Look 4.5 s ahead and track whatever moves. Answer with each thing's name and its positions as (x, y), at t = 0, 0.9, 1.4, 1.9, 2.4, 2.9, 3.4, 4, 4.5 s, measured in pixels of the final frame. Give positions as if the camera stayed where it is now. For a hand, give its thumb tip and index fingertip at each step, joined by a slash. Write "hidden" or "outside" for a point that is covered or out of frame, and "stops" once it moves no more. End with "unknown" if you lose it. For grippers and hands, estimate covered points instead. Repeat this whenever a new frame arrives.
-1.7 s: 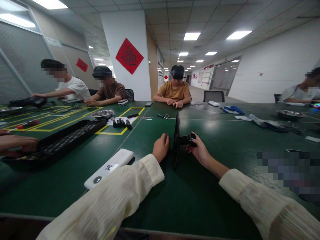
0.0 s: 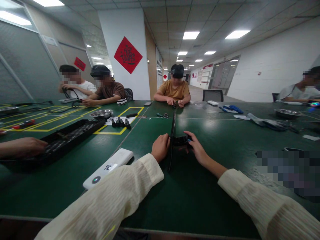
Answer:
left hand: (170, 139)/(170, 141) (171, 140)/(173, 139) (172, 138)/(175, 141) (172, 139)/(174, 143) (171, 138)/(172, 146) (171, 138)/(171, 147) (172, 138)/(171, 148) (172, 139)/(173, 145) unknown
right hand: (188, 141)/(184, 132) (187, 141)/(183, 135) (188, 141)/(184, 133) (188, 141)/(192, 128) (190, 137)/(191, 127) (189, 137)/(191, 128) (192, 134)/(189, 130) (192, 135)/(188, 130) (191, 138)/(188, 130)

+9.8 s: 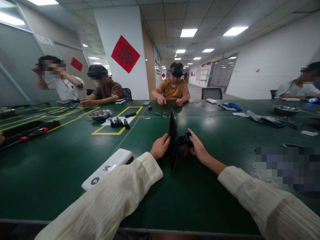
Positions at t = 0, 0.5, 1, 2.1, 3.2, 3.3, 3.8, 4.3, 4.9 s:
left hand: (171, 138)/(172, 141) (170, 137)/(170, 143) (170, 139)/(169, 144) (169, 139)/(170, 145) (169, 138)/(170, 146) (170, 138)/(170, 147) (170, 138)/(169, 148) (169, 139)/(170, 143) (169, 138)/(170, 142)
right hand: (190, 137)/(189, 130) (189, 136)/(189, 129) (189, 136)/(191, 130) (189, 135)/(183, 133) stops

